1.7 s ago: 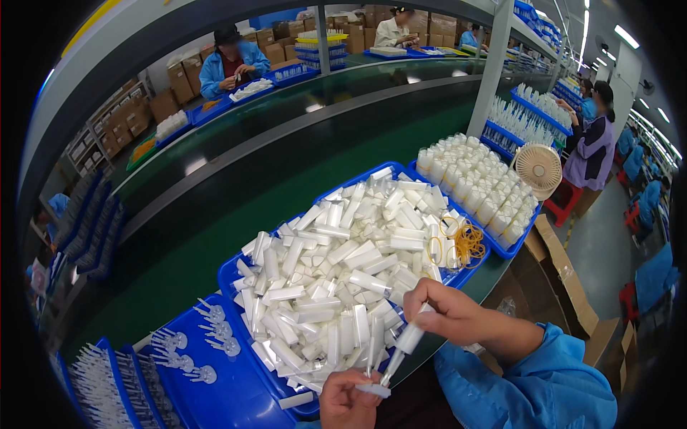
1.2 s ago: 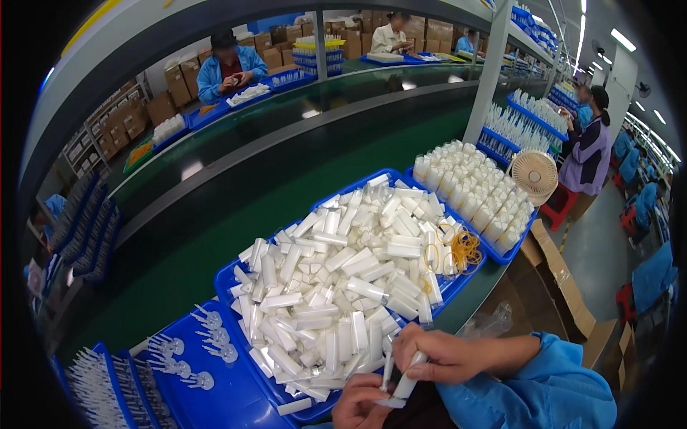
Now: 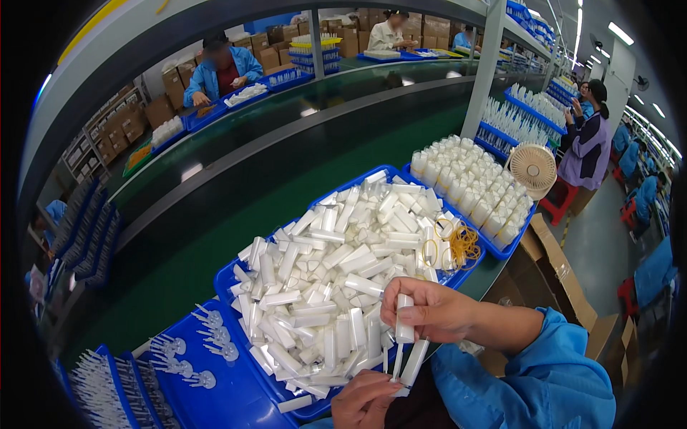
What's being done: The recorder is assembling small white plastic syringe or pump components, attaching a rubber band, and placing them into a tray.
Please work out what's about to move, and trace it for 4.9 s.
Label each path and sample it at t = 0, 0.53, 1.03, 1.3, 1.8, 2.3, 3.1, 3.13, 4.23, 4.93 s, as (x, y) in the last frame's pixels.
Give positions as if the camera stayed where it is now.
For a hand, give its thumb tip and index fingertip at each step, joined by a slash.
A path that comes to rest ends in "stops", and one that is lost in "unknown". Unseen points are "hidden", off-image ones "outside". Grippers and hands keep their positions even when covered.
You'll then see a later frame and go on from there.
white pronged plastic base: (395, 390) (400, 394) (375, 395) (374, 401) (394, 400) (396, 407) (399, 425) (398, 425) (389, 406) (399, 405)
white plastic tube: (414, 363) (416, 374) (383, 362) (388, 373) (414, 368) (423, 376) hidden hidden hidden hidden
white plastic tube: (405, 319) (410, 358) (377, 364) (380, 369) (406, 370) (412, 376) hidden hidden hidden hidden
white plastic tube: hidden hidden hidden (377, 234) (384, 328) (401, 338) (399, 406) (394, 410) (390, 371) (410, 372)
left hand: (393, 391)/(395, 386) (399, 396)/(398, 391) (383, 395)/(369, 389) (382, 404)/(366, 395) (397, 402)/(394, 396) (398, 405)/(394, 399) (402, 421)/(389, 411) (402, 422)/(387, 412) (392, 406)/(387, 400) (405, 407)/(401, 399)
right hand: (402, 314)/(387, 304) (407, 353)/(403, 346) (370, 251)/(365, 227) (368, 253)/(366, 235) (389, 330)/(381, 328) (408, 357)/(388, 345) (429, 403)/(423, 411) (424, 408)/(417, 414) (335, 313)/(324, 298) (383, 344)/(381, 340)

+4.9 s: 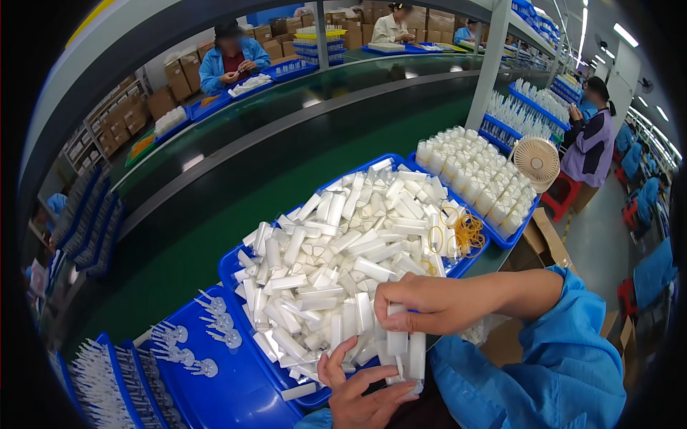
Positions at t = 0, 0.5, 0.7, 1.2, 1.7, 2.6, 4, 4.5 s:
white plastic tube: (397, 329) (410, 371) (391, 392) (382, 394) (365, 383) (343, 391) hidden hidden
yellow rubber band: hidden hidden hidden hidden (442, 238) (404, 388) hidden hidden
left hand: (411, 394)/(408, 386) (421, 395)/(371, 356) (439, 427)/(416, 351) (433, 399)/(420, 389) (411, 383)/(398, 374) (400, 387)/(310, 342) (210, 365)/(198, 352) (206, 382)/(198, 373)
right hand: (391, 327)/(389, 323) (408, 377)/(405, 370) (421, 413)/(402, 399) (423, 275)/(419, 249) (432, 259)/(438, 254) (468, 372)/(421, 389) (528, 182)/(532, 184) (527, 179)/(530, 171)

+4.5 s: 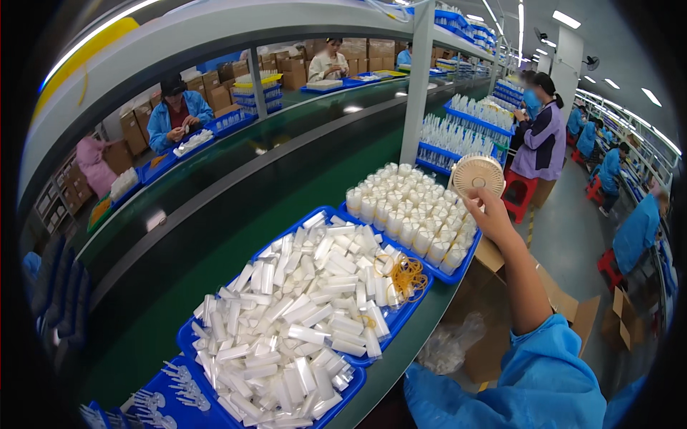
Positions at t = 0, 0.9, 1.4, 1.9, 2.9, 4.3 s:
white plastic tube: hidden (341, 270) (329, 347) (330, 369) (339, 409) outside
white plastic tube: hidden hidden hidden hidden (336, 280) outside
right hand: (467, 204)/(469, 195) (342, 275)/(339, 263) (325, 366)/(301, 323) (328, 372)/(308, 353) (346, 287)/(334, 271) (389, 420)/(353, 423)

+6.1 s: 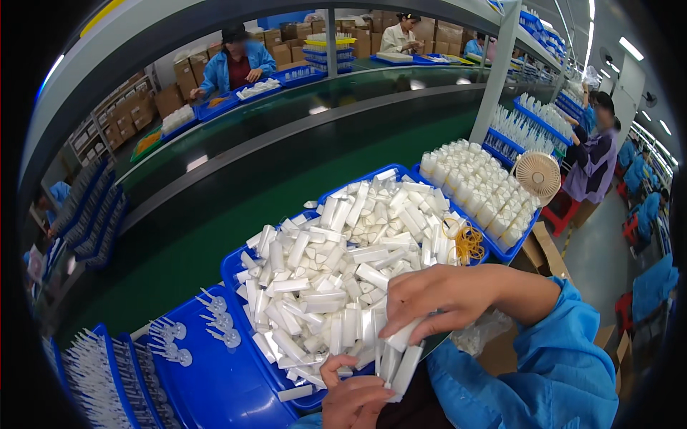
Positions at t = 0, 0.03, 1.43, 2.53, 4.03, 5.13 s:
white pronged plastic base: (391, 396) (393, 398) hidden hidden (418, 394) hidden
white plastic tube: (405, 331) (409, 334) (324, 355) (322, 356) (432, 361) hidden
white plastic tube: hidden hidden hidden (265, 237) (417, 344) (394, 388)
left hand: (385, 393)/(387, 391) (387, 395)/(389, 393) (333, 398)/(318, 386) (333, 395)/(319, 385) (417, 393)/(413, 381) (439, 402)/(424, 395)
right hand: (415, 341)/(387, 335) (421, 344)/(394, 339) (345, 197)/(354, 187) (254, 250)/(256, 237) (405, 337)/(405, 332) (447, 227)/(445, 224)

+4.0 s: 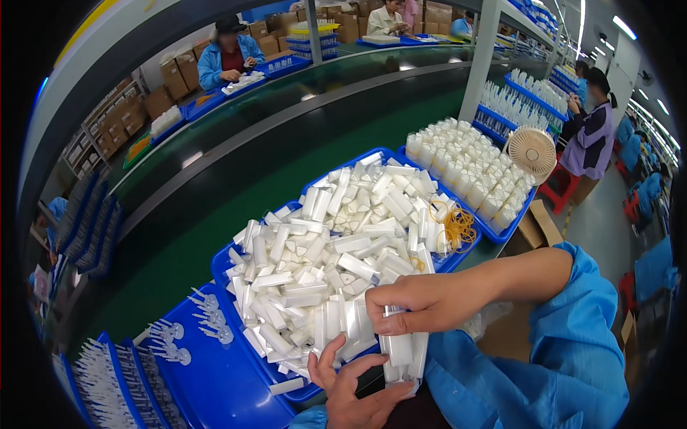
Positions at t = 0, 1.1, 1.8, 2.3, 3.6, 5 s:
white plastic tube: (398, 339) (380, 383) (339, 410) (323, 398) hidden hidden
yellow rubber band: hidden (448, 224) (410, 367) (388, 403) hidden hidden
left hand: (404, 387)/(396, 376) (426, 397)/(412, 390) outside/(383, 414) (380, 407)/(295, 336) (307, 418)/(287, 408) outside/(270, 421)
right hand: (384, 332)/(386, 326) (436, 211)/(434, 207) (425, 339)/(424, 349) (468, 407)/(444, 423) (535, 164)/(541, 156) (528, 212)/(531, 221)

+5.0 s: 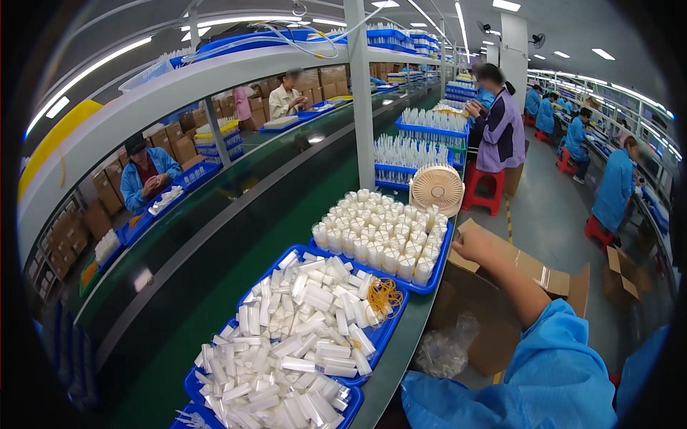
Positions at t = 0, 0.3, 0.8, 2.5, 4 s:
blue tray of white tube bundles: (382, 236) (383, 236) (380, 236) (205, 175) (175, 256)
right hand: (454, 243)/(462, 248) (448, 248)/(452, 256) (440, 250)/(451, 254) (246, 163)/(253, 160) (203, 236)/(201, 237)

